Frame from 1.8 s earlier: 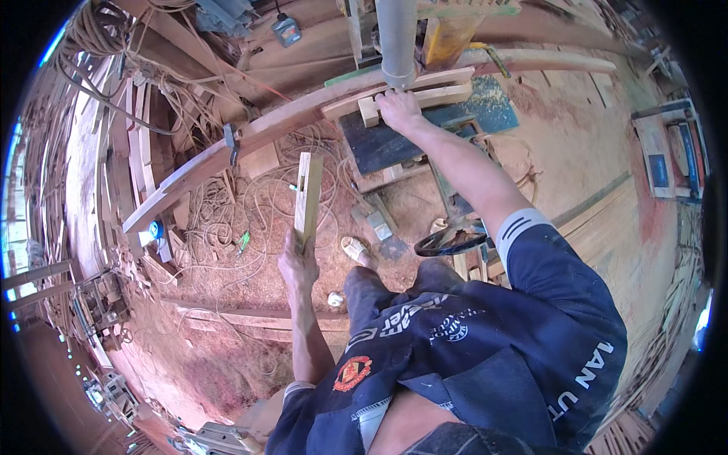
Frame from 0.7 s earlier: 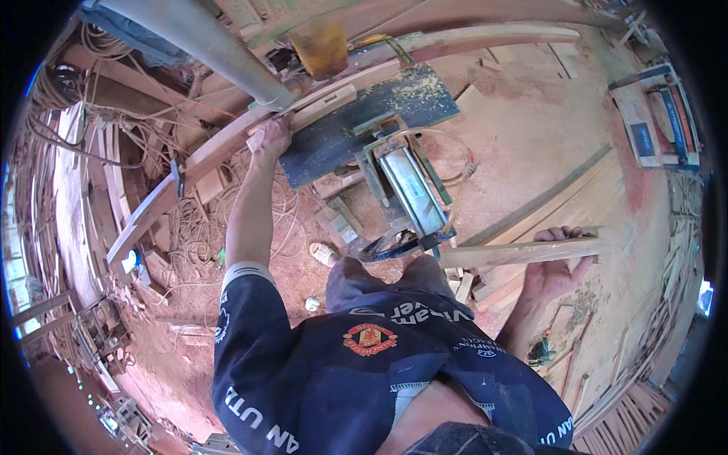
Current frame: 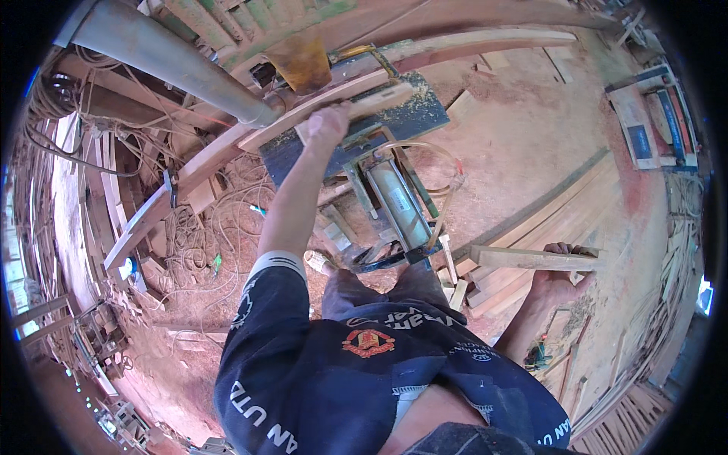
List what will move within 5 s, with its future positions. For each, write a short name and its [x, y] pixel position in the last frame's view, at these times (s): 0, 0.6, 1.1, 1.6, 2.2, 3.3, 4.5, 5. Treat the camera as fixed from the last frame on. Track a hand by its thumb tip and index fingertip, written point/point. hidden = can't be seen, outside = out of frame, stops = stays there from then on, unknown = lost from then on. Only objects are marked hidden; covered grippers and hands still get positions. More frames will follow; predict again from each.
slotted wooden piece with end block: [358, 108] [325, 145] [325, 145] [325, 145] [325, 145] [328, 145] [306, 120] [314, 118]
slotted wooden piece with end block: [535, 259] [538, 251] [532, 263] [535, 273] [533, 265] [482, 111] [417, 102] [399, 99]
long thin wooden strip: [313, 105] [318, 106] [322, 113] [350, 119] [294, 123] [314, 104] stops
left hand: [345, 115]/[341, 107] [278, 132]/[277, 117] [292, 136]/[287, 122] [319, 126]/[323, 122] [259, 144]/[261, 137] [285, 144]/[272, 133] [268, 144]/[248, 149] [281, 146]/[269, 154]
right hand: [595, 273]/[584, 250] [594, 263]/[584, 242] [585, 276]/[577, 251] [586, 284]/[579, 264] [585, 273]/[578, 254] [537, 104]/[527, 101] [466, 89]/[455, 94] [449, 81]/[437, 90]

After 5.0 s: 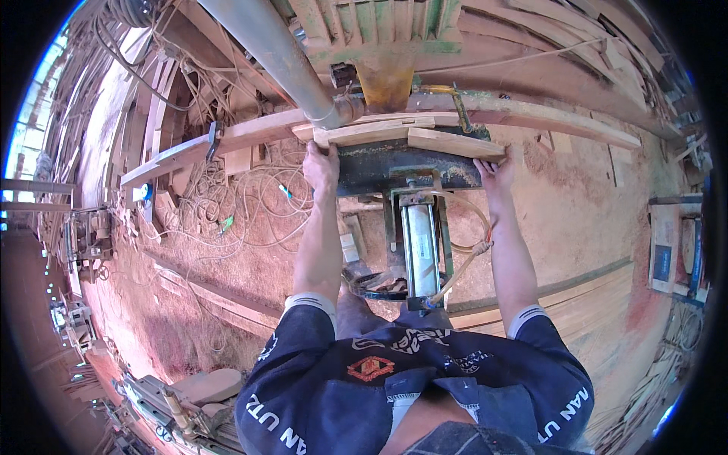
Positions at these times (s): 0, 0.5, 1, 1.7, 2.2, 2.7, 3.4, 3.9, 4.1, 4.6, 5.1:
slotted wooden piece with end block: [373, 131] [353, 136] [351, 135] [379, 126] [378, 127] [379, 128] [366, 127] stops
slotted wooden piece with end block: [458, 143] [458, 145] [459, 146] [418, 136] [387, 137] [385, 137] [372, 137] stops
black handwheel: [392, 284] [392, 284] [392, 284] [392, 284] [392, 284] [392, 284] [392, 284] [392, 284] [392, 284] [412, 282] [403, 288]
left hand: [333, 146]/[318, 148] [311, 150]/[300, 154] [305, 147]/[295, 149] [329, 147]/[316, 141] [334, 151]/[317, 137] [330, 149]/[317, 138] [320, 146]/[302, 135] [327, 308]/[321, 303] [330, 321]/[324, 315] [406, 304]/[405, 283] [406, 304]/[403, 286]
right hand: [512, 147]/[497, 150] [511, 143]/[499, 151] [512, 142]/[500, 149] [462, 151]/[471, 149] [434, 147]/[449, 150] [434, 148]/[450, 151] [428, 145]/[443, 140] [450, 216]/[459, 194] [447, 213]/[450, 189] [467, 262]/[461, 262] [441, 269]/[439, 282]

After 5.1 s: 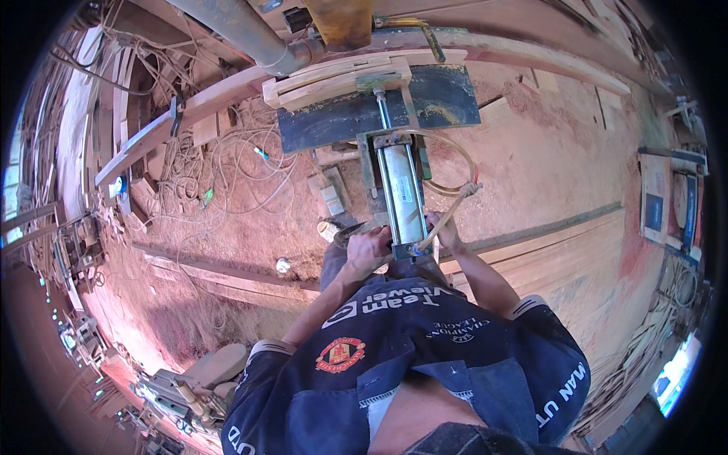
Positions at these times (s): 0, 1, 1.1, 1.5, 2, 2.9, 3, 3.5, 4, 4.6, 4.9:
slotted wooden piece with end block: [334, 77] [334, 77] [334, 77] [332, 74] [341, 73] [350, 72] stops
black handwheel: [390, 235] [386, 233] [384, 233] [384, 233] [384, 233] [384, 233] [384, 233] [394, 230] [393, 233] [406, 241] [411, 235]
left hand: [396, 252]/[390, 233] [362, 233]/[350, 212] [318, 190]/[303, 180] [293, 101]/[269, 92] [303, 98]/[274, 92] [301, 188]/[278, 175] [325, 220]/[310, 206] [391, 251]/[385, 236] [361, 239]/[356, 218] [400, 247]/[394, 231] [392, 243]/[390, 235]
right hand: [428, 213]/[427, 226] [427, 137]/[421, 131] [428, 136]/[422, 132] [426, 141]/[423, 132] [426, 136]/[421, 133] [425, 130]/[419, 139] [425, 132]/[420, 142] [444, 204]/[437, 206] [424, 239]/[428, 229] [414, 236]/[424, 231] [434, 241]/[433, 212]

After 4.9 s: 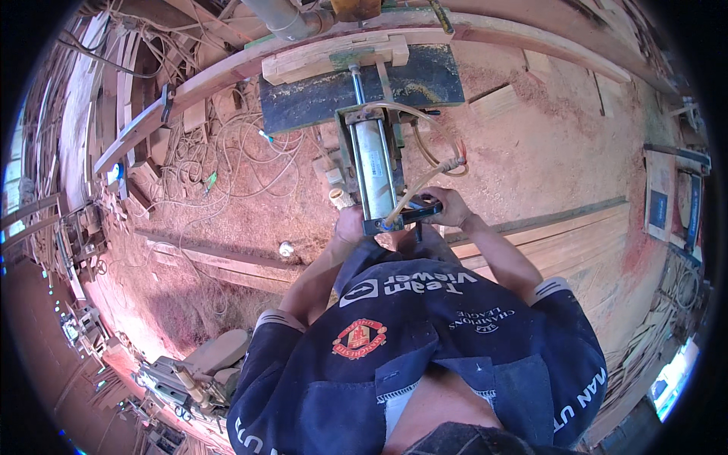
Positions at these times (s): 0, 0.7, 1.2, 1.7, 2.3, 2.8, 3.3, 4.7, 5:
left hand: [377, 223]/[375, 214] [378, 223]/[379, 208] [373, 226]/[371, 218] [371, 224]/[370, 209] [374, 226]/[376, 202] [374, 228]/[372, 197] [373, 225]/[374, 210] stops
right hand: [419, 221]/[418, 191] [420, 223]/[419, 198] [421, 225]/[419, 198] [416, 224]/[417, 200] [413, 222]/[418, 199] [413, 221]/[419, 199] [406, 222]/[411, 199] [398, 221]/[410, 211] [399, 220]/[408, 209]

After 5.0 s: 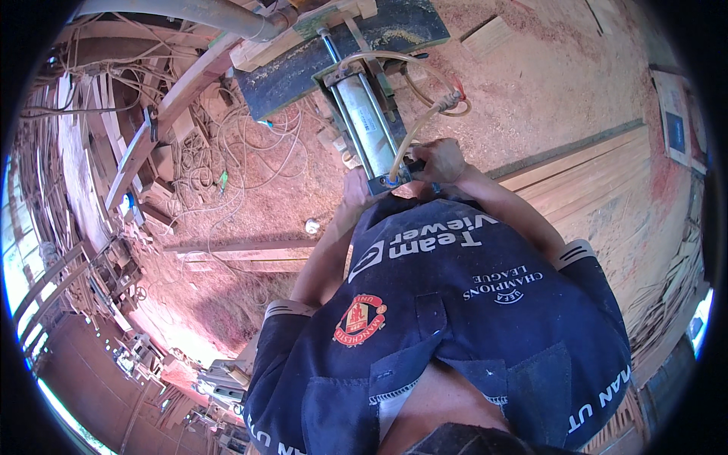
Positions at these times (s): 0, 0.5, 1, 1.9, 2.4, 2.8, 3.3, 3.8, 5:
left hand: [387, 184]/[380, 170] [393, 184]/[387, 171] [383, 182]/[377, 162] [385, 183]/[372, 169] [387, 182]/[371, 172] [386, 183]/[374, 170] [386, 183]/[374, 171] [372, 185]/[370, 169] [381, 183]/[374, 173]
right hand: [411, 172]/[418, 159] [412, 171]/[419, 158] [409, 174]/[417, 160] [405, 178]/[419, 160] [406, 177]/[417, 159] [407, 172]/[418, 161] [403, 179]/[418, 160] [399, 181]/[412, 165] [404, 175]/[411, 159]

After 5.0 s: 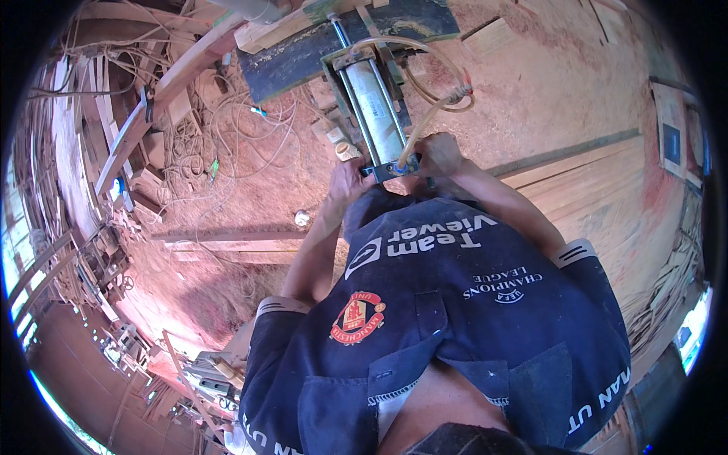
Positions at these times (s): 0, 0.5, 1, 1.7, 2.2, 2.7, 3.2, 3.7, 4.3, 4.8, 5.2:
black handwheel: [392, 164] [391, 165] [392, 164] [398, 157] [407, 158] stops
left hand: [381, 174]/[374, 165] [382, 174]/[369, 167] [380, 175]/[370, 166] [378, 179]/[375, 160] [403, 172]/[400, 163] [394, 171]/[390, 157] [386, 174]/[379, 158] [337, 246]/[338, 245] [282, 177]/[284, 181] [270, 54]/[245, 28] [261, 49]/[245, 26]
right hand: [405, 167]/[412, 152] [402, 169]/[414, 152] [409, 167]/[418, 150] [414, 151]/[429, 144] [438, 159]/[432, 138] [429, 162]/[431, 143] [432, 157]/[432, 134] [450, 70]/[450, 74] [428, 60]/[419, 54] [481, 136]/[480, 134] [425, 243]/[422, 242]

